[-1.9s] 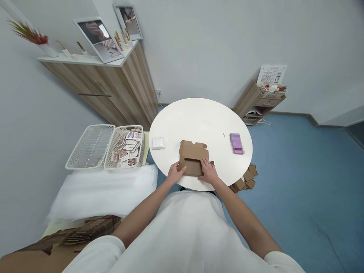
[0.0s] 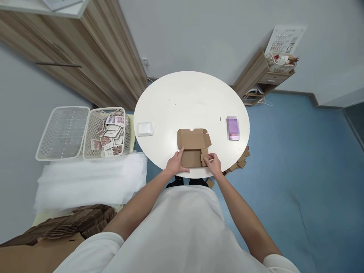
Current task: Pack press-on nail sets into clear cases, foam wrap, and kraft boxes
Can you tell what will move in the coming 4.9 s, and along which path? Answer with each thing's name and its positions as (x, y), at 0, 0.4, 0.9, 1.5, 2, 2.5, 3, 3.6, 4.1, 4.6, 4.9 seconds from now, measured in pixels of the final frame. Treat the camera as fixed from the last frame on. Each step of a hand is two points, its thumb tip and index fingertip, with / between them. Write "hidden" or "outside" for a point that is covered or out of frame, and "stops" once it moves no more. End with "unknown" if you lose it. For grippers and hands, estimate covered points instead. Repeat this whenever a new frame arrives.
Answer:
brown kraft mailer box: (193, 150) (198, 148) (201, 144) (201, 135) (205, 132) stops
white foam-wrapped nail case: (146, 128) (146, 128) (146, 128) (146, 128) (146, 128) (146, 128) (146, 128) (178, 137) (204, 141) stops
left hand: (189, 171)/(183, 148) (197, 169)/(189, 146) (198, 156)/(192, 149) (198, 150)/(192, 141) (175, 145)/(172, 141) (142, 134)/(134, 130) (142, 131)/(139, 127) (174, 142)/(171, 136) (201, 151)/(200, 141) (203, 153)/(201, 144) (197, 142)/(195, 137)

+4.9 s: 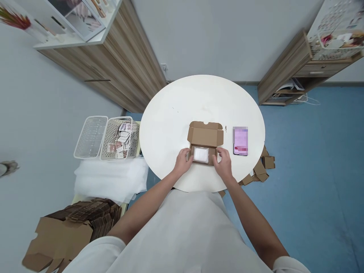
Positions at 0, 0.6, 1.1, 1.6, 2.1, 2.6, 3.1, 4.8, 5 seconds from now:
brown kraft mailer box: (205, 144) (204, 143) (201, 148) (201, 158) (202, 158) (201, 158) (192, 160) (185, 159) (186, 159)
left hand: (192, 156)/(192, 150) (184, 129)/(192, 134) (178, 136)/(190, 137) (186, 154)/(191, 152) (196, 171)/(195, 162) (189, 171)/(185, 158) (179, 176)/(178, 158) (169, 158)/(173, 151) (168, 158)/(173, 153)
right hand: (214, 155)/(216, 149) (226, 131)/(215, 135) (227, 141)/(216, 139) (219, 158)/(213, 153) (211, 167)/(211, 161) (211, 170)/(214, 160) (197, 176)/(204, 162) (196, 160)/(195, 155) (196, 161)/(195, 156)

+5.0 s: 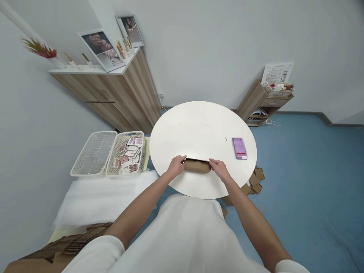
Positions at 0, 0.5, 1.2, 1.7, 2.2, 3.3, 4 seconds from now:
brown kraft mailer box: (198, 165) (197, 165) (196, 166) (195, 166) (199, 170) (231, 176) (276, 187)
left hand: (185, 164)/(188, 160) (187, 165)/(188, 161) (186, 163)/(184, 160) (185, 165)/(185, 163) (190, 175)/(186, 169) (224, 181)/(218, 168) (271, 190)/(266, 180)
right hand: (211, 163)/(208, 161) (211, 161)/(208, 163) (208, 164)/(208, 159) (207, 166)/(206, 164) (209, 177)/(213, 172) (241, 184)/(244, 176) (283, 199)/(288, 196)

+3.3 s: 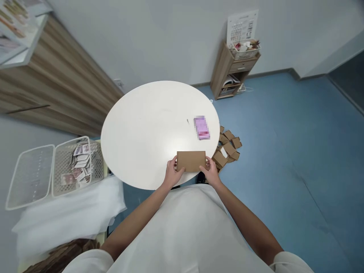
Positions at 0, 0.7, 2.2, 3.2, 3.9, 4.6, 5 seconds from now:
brown kraft mailer box: (191, 161) (238, 158) hidden hidden hidden hidden hidden
press-on nail set card: hidden hidden hidden hidden (73, 166) (69, 179) (102, 192)
left hand: (183, 168)/(177, 156) (231, 163)/(228, 154) (94, 225)/(93, 218) (74, 171)/(70, 166) (75, 170)/(75, 166) (67, 188)/(64, 182) (96, 203)/(95, 189)
right hand: (201, 167)/(205, 157) (243, 167)/(249, 162) (102, 211)/(104, 205) (75, 166)/(66, 162) (78, 166)/(75, 163) (77, 183)/(73, 178) (106, 200)/(108, 181)

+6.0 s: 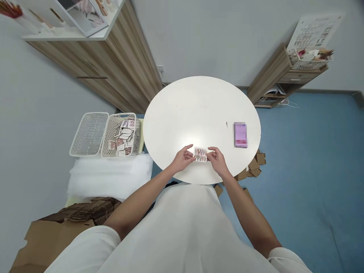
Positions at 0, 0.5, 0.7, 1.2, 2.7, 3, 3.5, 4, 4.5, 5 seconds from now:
press-on nail set card: (201, 155) (198, 152) (188, 152) (177, 151) (155, 135) stops
left hand: (196, 159)/(193, 146) (194, 159)/(192, 145) (183, 159)/(182, 146) (172, 157)/(174, 147) (151, 146)/(152, 138) (151, 147)/(151, 138) (145, 162)/(144, 154) (110, 174)/(109, 167) (91, 169)/(88, 163) (93, 150)/(92, 145)
right hand: (207, 154)/(207, 151) (204, 157)/(203, 145) (193, 157)/(193, 146) (181, 155)/(181, 147) (158, 148)/(159, 139) (159, 150)/(159, 139) (165, 158)/(161, 151) (131, 162)/(129, 160) (106, 154)/(106, 150) (96, 147)/(98, 144)

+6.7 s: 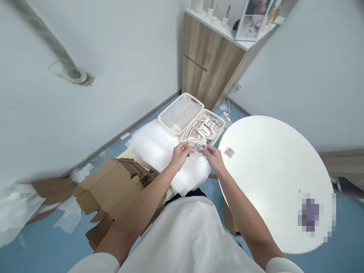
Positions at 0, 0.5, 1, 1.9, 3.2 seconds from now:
clear plastic case: (196, 148) (247, 193) (296, 223) (298, 215) (297, 218)
left hand: (192, 146)/(190, 143) (247, 194)/(242, 186) (294, 221)/(286, 214) (292, 227)/(294, 201) (288, 221)/(286, 200)
right hand: (204, 150)/(200, 149) (242, 201)/(250, 193) (309, 232)/(294, 222) (308, 228)/(302, 227) (306, 234)/(309, 227)

